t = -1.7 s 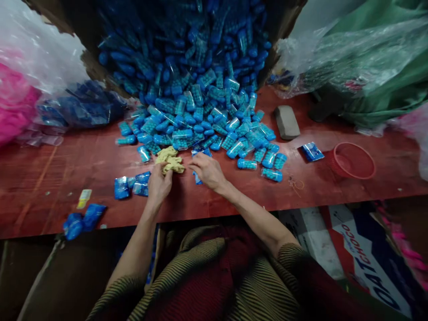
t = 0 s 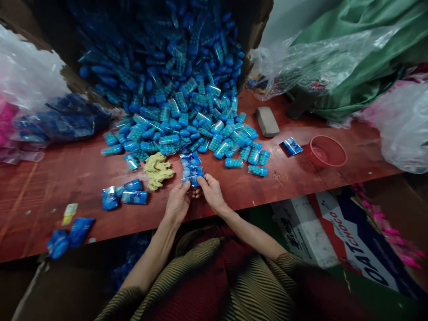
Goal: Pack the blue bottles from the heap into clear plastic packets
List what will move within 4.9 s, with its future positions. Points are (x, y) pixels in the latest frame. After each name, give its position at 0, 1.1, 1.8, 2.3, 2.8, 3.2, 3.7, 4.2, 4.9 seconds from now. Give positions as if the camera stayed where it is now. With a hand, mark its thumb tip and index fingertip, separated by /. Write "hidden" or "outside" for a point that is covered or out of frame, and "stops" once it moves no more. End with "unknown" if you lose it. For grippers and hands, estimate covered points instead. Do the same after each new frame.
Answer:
small blue bottle: (233, 163) (212, 175) (205, 184) (199, 187) (202, 188) (201, 186) stops
blue printed plastic packet: (194, 179) (195, 185) (194, 184) (198, 186) (202, 188) (201, 186) (199, 186) stops
left hand: (193, 181)/(193, 181) (191, 185)/(194, 190) (192, 182)/(193, 185) (195, 182)/(196, 184) (203, 188)/(203, 179) (202, 187)/(207, 182) (203, 189)/(206, 183) stops
right hand: (198, 176)/(198, 182) (215, 179)/(215, 164) (207, 193)/(211, 180) (207, 193)/(204, 187) (208, 196)/(207, 171) (206, 196)/(200, 175) stops

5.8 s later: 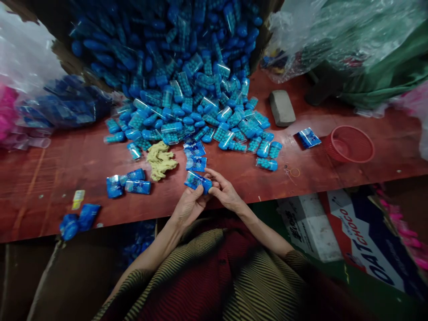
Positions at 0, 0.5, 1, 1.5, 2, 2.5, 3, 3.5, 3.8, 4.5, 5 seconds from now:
small blue bottle: (199, 182) (88, 183) (82, 180) stops
small blue bottle: (267, 164) (267, 164) (267, 164) (267, 164) (267, 164) (267, 164) (267, 164) (267, 164) (267, 164) (228, 173) (217, 181)
blue printed plastic packet: (199, 182) (88, 183) (82, 180) stops
blue printed plastic packet: hidden (194, 164) (195, 164) (191, 167) (190, 172) (191, 170) (190, 174) (197, 167) (202, 169) (199, 176) (199, 178)
left hand: (206, 185)/(210, 177) (124, 187)/(138, 179) (187, 171)/(187, 171) (195, 165)/(192, 169) (193, 171)/(192, 175) (193, 168)/(193, 175) (194, 171)/(190, 172) (202, 165)/(199, 168) (205, 170)/(203, 172) (195, 174)/(198, 179) (197, 174)/(198, 182)
right hand: (207, 189)/(203, 169) (201, 168)/(199, 161) (200, 164)/(201, 161) (197, 165)/(195, 163) (204, 156)/(203, 152) (201, 161)/(198, 164) (208, 160)/(210, 147) (202, 164)/(200, 171) (221, 164)/(222, 165) (226, 180)/(222, 168) (218, 185)/(211, 177)

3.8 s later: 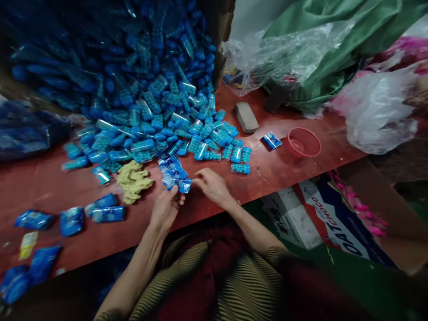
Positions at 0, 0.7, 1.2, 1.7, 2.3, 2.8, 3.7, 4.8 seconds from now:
small blue bottle: (241, 169) (204, 184) (194, 194) (188, 193) (179, 199) (180, 198) (153, 198) (70, 192)
blue printed plastic packet: (179, 185) (178, 191) (177, 194) (177, 194) (179, 198) (181, 198) (153, 198) (70, 192)
left hand: (182, 185)/(180, 187) (173, 190)/(176, 195) (175, 190)/(177, 198) (177, 191)/(180, 193) (179, 197)/(181, 189) (187, 199)/(188, 189) (149, 196)/(164, 190) (177, 186)/(176, 186)
right hand: (198, 176)/(199, 177) (205, 191)/(199, 180) (196, 198)/(189, 190) (192, 200)/(183, 192) (188, 209)/(182, 180) (187, 214)/(179, 181) (185, 202)/(178, 183) (177, 185)/(177, 182)

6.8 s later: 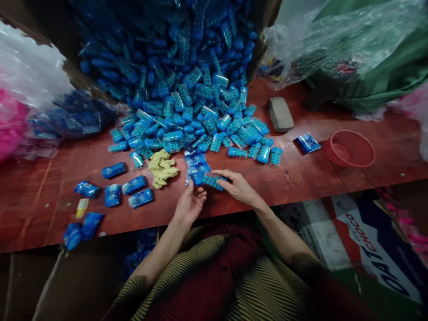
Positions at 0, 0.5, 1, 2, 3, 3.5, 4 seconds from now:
small blue bottle: (213, 181) (213, 186) (204, 186) (203, 185) (202, 187) (148, 180) (145, 182)
blue printed plastic packet: (195, 178) (197, 180) (192, 180) (201, 184) (202, 187) (148, 180) (145, 182)
left hand: (192, 180)/(197, 185) (195, 178)/(199, 182) (202, 180)/(202, 181) (200, 179)/(202, 176) (203, 183)/(207, 180) (135, 189)/(153, 184) (192, 179)/(192, 178)
right hand: (217, 180)/(209, 172) (216, 184)/(209, 176) (207, 188)/(203, 185) (207, 196)/(206, 172) (206, 198)/(203, 171) (205, 175)/(202, 168) (203, 170)/(203, 166)

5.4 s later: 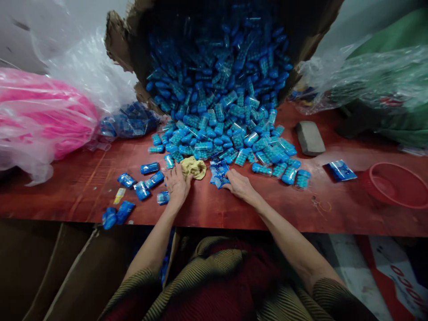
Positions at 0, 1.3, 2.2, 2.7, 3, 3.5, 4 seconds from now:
blue printed plastic packet: (219, 181) (219, 181) (220, 185) (212, 187) (217, 187) (213, 195) (222, 192)
left hand: (191, 174)/(180, 164) (218, 189)/(219, 186) (221, 182)/(220, 185) (213, 185)/(212, 188) (218, 184)/(217, 188) (216, 192)/(214, 194) (226, 190)/(224, 191)
right hand: (223, 184)/(225, 180) (225, 177)/(225, 177) (224, 177)/(222, 179) (229, 179)/(230, 169) (228, 177)/(227, 172) (224, 184)/(222, 177) (227, 189)/(222, 186)

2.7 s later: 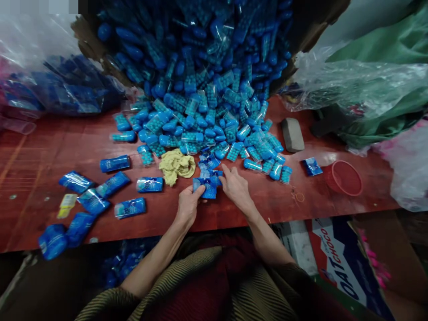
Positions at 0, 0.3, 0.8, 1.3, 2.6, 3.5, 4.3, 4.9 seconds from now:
small blue bottle: (252, 165) (252, 165) (252, 165) (252, 165) (247, 185) (240, 196) (223, 198) (227, 206)
blue printed plastic packet: (205, 187) (211, 187) (207, 197) (218, 194) (214, 199) (218, 197) (222, 198) (226, 206)
left hand: (207, 185)/(204, 188) (213, 185)/(210, 187) (212, 195)/(206, 195) (224, 192)/(218, 191) (210, 192)/(212, 203) (210, 194)/(212, 203) (218, 191)/(217, 189) (225, 199)/(223, 193)
right hand: (220, 176)/(221, 164) (223, 176)/(221, 169) (215, 182)/(212, 173) (223, 190)/(216, 186) (250, 180)/(245, 170) (243, 194)/(246, 185) (230, 204)/(228, 193) (230, 219)/(226, 190)

